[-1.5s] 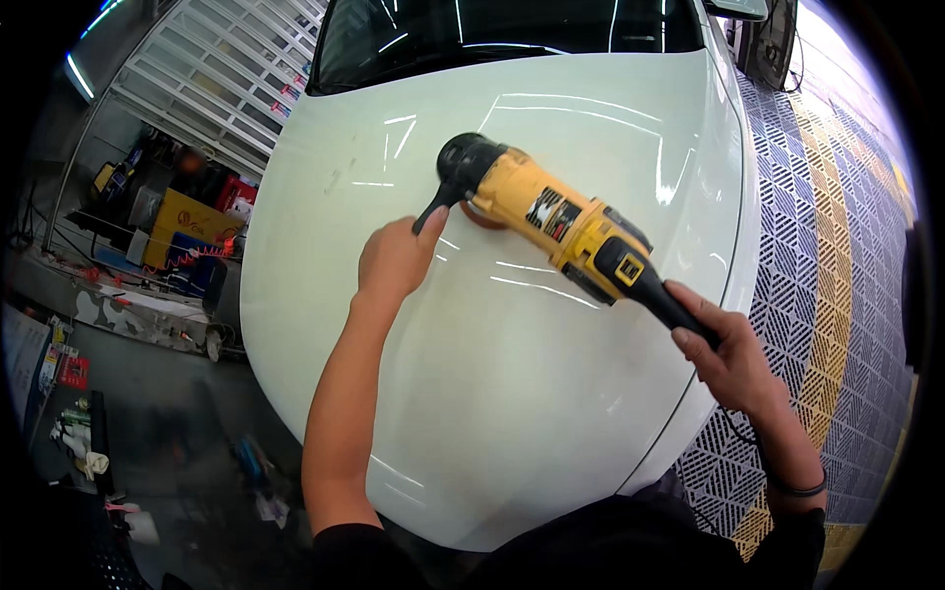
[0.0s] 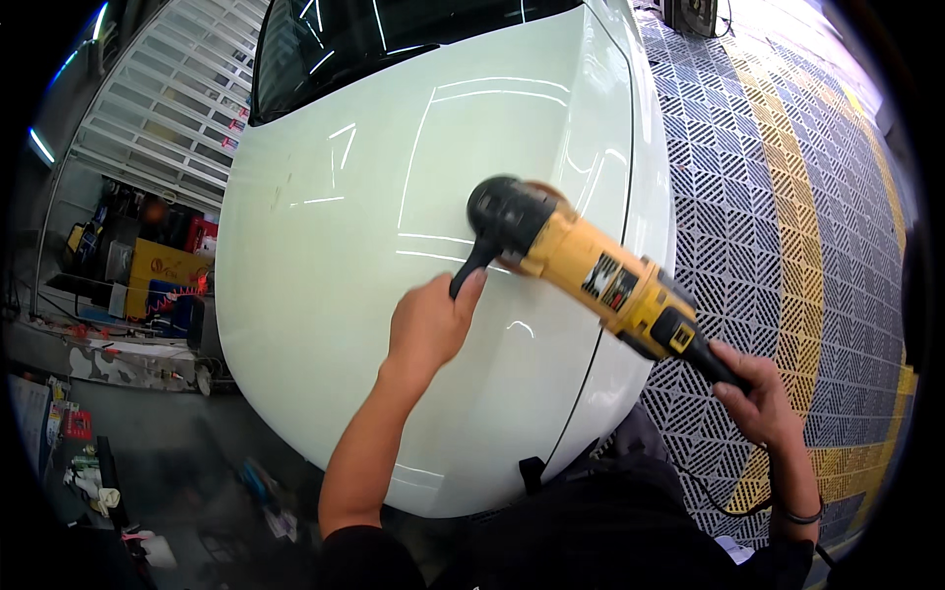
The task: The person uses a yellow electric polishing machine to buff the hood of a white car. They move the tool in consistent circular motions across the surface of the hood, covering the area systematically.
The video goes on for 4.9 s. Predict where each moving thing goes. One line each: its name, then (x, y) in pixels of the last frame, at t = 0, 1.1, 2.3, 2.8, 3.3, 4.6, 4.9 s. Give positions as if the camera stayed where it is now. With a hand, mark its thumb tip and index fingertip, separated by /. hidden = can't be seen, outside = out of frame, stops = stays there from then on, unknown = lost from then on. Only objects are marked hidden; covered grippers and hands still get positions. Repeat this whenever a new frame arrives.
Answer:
yellow electric polisher: (594, 273) (462, 337) (299, 391) (274, 212) (306, 122) (343, 133) (377, 77)
left hand: (479, 273)/(451, 308) (374, 346)/(363, 371) (283, 422)/(297, 436) (248, 248)/(252, 274) (273, 155)/(272, 188) (296, 171)/(295, 208) (325, 104)/(316, 143)
right hand: (714, 394)/(712, 343) (596, 432)/(579, 388) (355, 414)/(333, 390) (313, 206)/(308, 190) (349, 105)/(355, 92) (409, 130)/(407, 115) (445, 77)/(450, 64)

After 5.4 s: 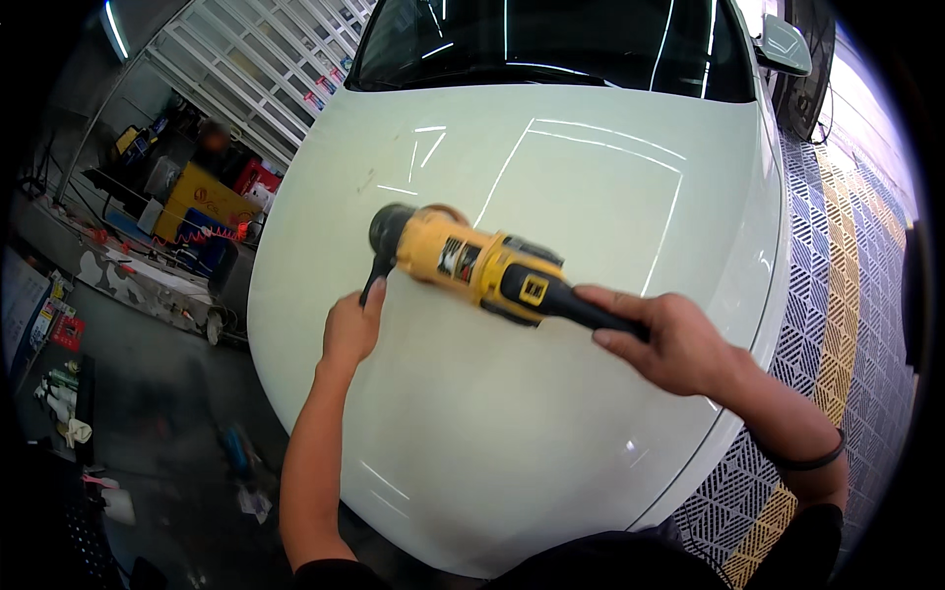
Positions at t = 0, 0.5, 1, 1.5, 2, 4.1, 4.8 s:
yellow electric polisher: (465, 265) (374, 483) (490, 259) (622, 125) (398, 437) (575, 509) (798, 202)
left hand: (382, 281)/(369, 314) (336, 504)/(341, 515) (396, 258)/(376, 291) (520, 109)/(485, 146) (339, 451)/(340, 465) (471, 497)/(445, 510) (724, 138)/(679, 156)
right hand: (601, 340)/(580, 289) (482, 520)/(453, 493) (611, 363)/(601, 311) (720, 210)/(711, 177) (530, 504)/(504, 467) outside/(663, 562) (836, 326)/(839, 289)

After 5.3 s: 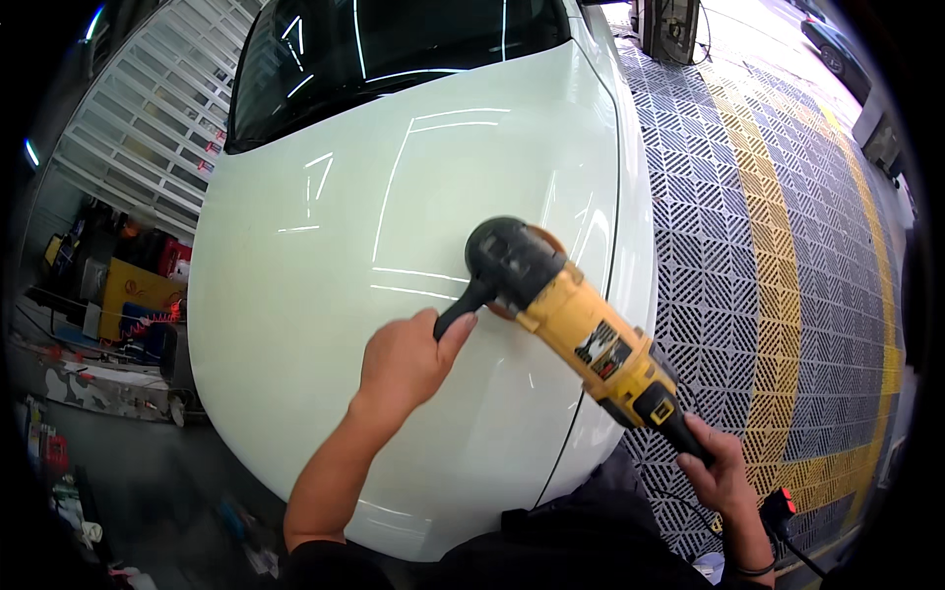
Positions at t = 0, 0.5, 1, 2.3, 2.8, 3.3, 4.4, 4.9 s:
yellow electric polisher: (588, 336) (455, 519) (373, 372) (384, 492) (677, 447) (727, 464) (754, 332) (753, 399)
left hand: (464, 321)/(427, 346) (389, 540)/(386, 552) (305, 387)/(303, 412) (348, 530)/(354, 547) (609, 576)/(588, 571) (723, 531)/(710, 523) outside outside
right hand: (676, 460)/(686, 413) (588, 554)/(564, 533) (505, 454)/(483, 411) (523, 515)/(489, 487) (731, 377)/(718, 401) (788, 413)/(782, 421) (741, 334)/(746, 342) (750, 388)/(756, 394)

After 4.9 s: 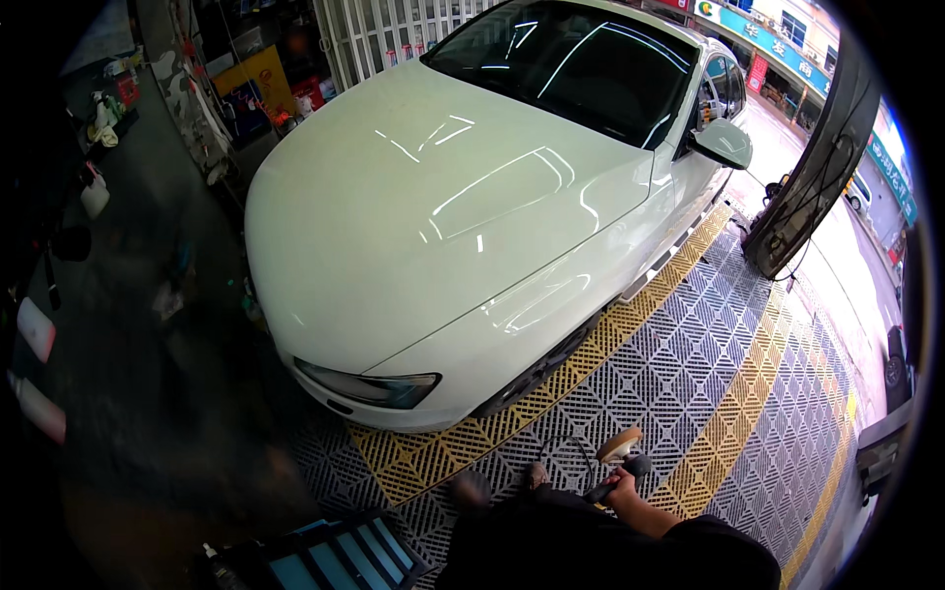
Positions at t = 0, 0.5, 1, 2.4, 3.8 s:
yellow electric polisher: (613, 475) (597, 478) (585, 470) (569, 471) (565, 432)
black polish bottle with white nozzle: (214, 519) (208, 455) (339, 197) (353, 182) (176, 442)
left hand: outside (225, 468)/(228, 452) (324, 215)/(319, 181) (338, 196)/(337, 171) (190, 479)/(165, 477)
right hand: (617, 466)/(618, 472) (605, 469)/(604, 476) (590, 461)/(588, 466) (580, 465)/(576, 467) (570, 425)/(570, 429)

